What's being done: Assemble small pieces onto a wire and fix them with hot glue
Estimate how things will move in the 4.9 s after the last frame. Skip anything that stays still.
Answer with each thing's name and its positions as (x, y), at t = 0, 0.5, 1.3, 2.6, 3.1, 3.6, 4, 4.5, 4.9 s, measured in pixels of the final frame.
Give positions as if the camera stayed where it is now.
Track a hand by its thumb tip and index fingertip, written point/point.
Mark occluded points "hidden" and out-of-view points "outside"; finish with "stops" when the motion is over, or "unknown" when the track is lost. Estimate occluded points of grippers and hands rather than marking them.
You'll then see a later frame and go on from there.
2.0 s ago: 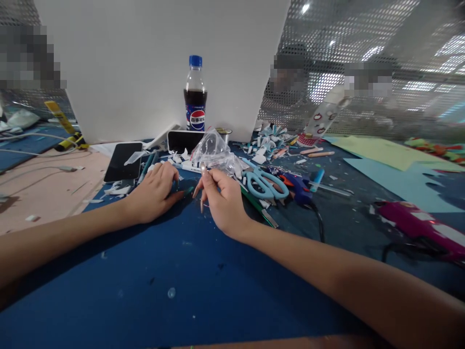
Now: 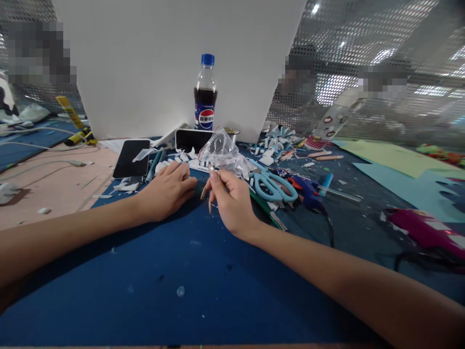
thin silver wire: (214, 207) (215, 206) (209, 195) (195, 190) (196, 189) (195, 192) (189, 191) stops
left hand: (194, 190)/(191, 193) (192, 197)/(194, 199) (185, 180)/(180, 191) (192, 187)/(189, 196) (191, 187)/(189, 197) (191, 185)/(184, 198) (171, 183)/(168, 195) (164, 177)/(159, 190) (171, 182)/(164, 194)
right hand: (211, 171)/(209, 195) (212, 171)/(210, 197) (213, 172)/(211, 197) (204, 187)/(202, 201) (202, 188)/(201, 202) (198, 188)/(205, 208) (197, 191)/(203, 211) (198, 195)/(205, 211) (196, 188)/(187, 193)

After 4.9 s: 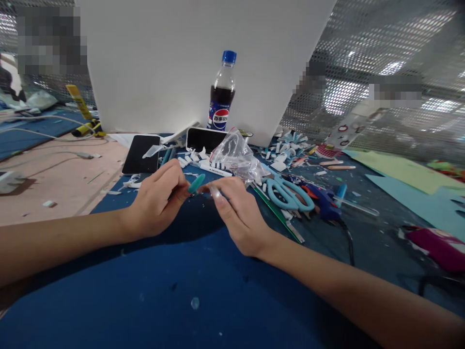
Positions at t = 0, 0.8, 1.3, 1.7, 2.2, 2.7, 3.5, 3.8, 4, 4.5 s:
thin silver wire: (204, 194) (201, 196) (213, 193) (226, 194) (229, 196) (227, 197) (213, 190) (213, 189) (212, 190) (211, 193)
left hand: (186, 184)/(180, 197) (191, 185)/(184, 197) (194, 182)/(193, 187) (214, 190)/(207, 190) (216, 195)/(210, 200) (204, 181)/(195, 194) (207, 185)/(201, 197) stops
right hand: (215, 193)/(204, 197) (206, 200)/(204, 205) (221, 182)/(221, 204) (239, 167)/(237, 186) (242, 168)/(240, 189) (241, 169)/(238, 191) (223, 193)/(222, 212) stops

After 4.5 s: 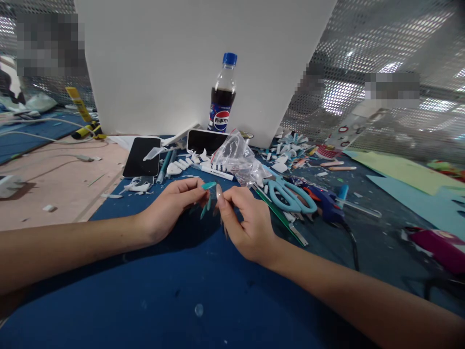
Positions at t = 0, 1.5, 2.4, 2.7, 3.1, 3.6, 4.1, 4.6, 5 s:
thin silver wire: (214, 197) (206, 200) (215, 197) (223, 195) stops
left hand: (210, 188)/(201, 200) (196, 190)/(191, 202) (197, 183)/(195, 186) (197, 190)/(194, 178) (188, 184)/(190, 174) (193, 186)/(192, 175) (195, 187)/(194, 176) (188, 184)/(192, 175) (193, 180)/(191, 184)
right hand: (223, 198)/(226, 216) (212, 207)/(215, 220) (224, 198)/(220, 212) (232, 190)/(227, 208) (231, 190)/(227, 209) (229, 191)/(226, 210) stops

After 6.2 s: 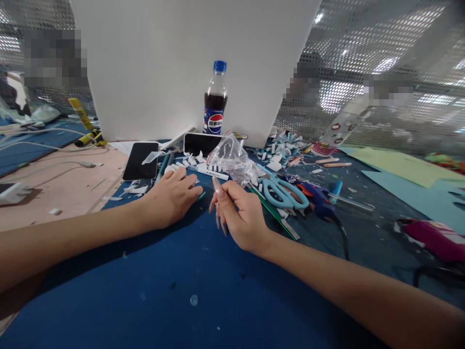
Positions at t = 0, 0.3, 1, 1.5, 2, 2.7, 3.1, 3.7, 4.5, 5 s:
thin silver wire: (212, 194) (213, 193) (206, 196) (203, 195) (202, 195) (202, 194) (202, 195) (201, 198) stops
left hand: (196, 194)/(193, 198) (191, 198)/(193, 204) (200, 189)/(193, 200) (198, 185)/(192, 196) (198, 188)/(189, 198) (198, 187)/(189, 197) (198, 189)/(189, 198) (199, 185)/(193, 197) (200, 186)/(194, 199) (203, 186)/(199, 199)
right hand: (218, 189)/(217, 209) (219, 188)/(218, 208) (212, 199)/(214, 221) (213, 200)/(214, 219) (211, 202)/(213, 221) (211, 202)/(212, 220) (211, 202)/(211, 220) (209, 208)/(212, 225) (206, 208)/(213, 225) (203, 213)/(219, 227)

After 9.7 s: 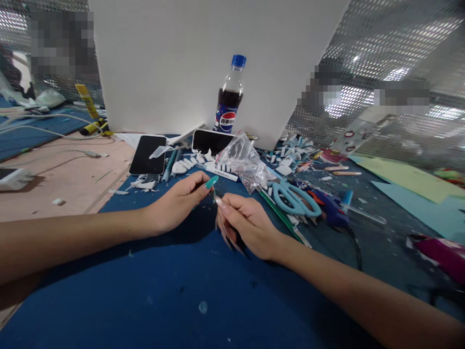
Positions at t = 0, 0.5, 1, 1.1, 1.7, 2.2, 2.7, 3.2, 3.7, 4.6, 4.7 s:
thin silver wire: (213, 195) (223, 204) (225, 203) (225, 204) (224, 201) (223, 192) (220, 199) stops
left hand: (211, 182)/(209, 194) (206, 204)/(202, 209) (212, 188)/(202, 202) (214, 187)/(204, 203) (210, 184)/(205, 200) (208, 183)/(198, 209) (211, 181)/(202, 202) (212, 182)/(203, 201) (212, 182)/(203, 202) (217, 191)/(209, 204) (217, 191)/(209, 205)
right hand: (219, 202)/(229, 227) (230, 183)/(230, 204) (237, 183)/(235, 205) (239, 187)/(234, 210) (234, 195)/(231, 218) (234, 192)/(230, 215) (228, 202)/(227, 223) (227, 204)/(228, 224) (226, 203)/(228, 223) (224, 207)/(237, 226) (225, 205)/(238, 226)

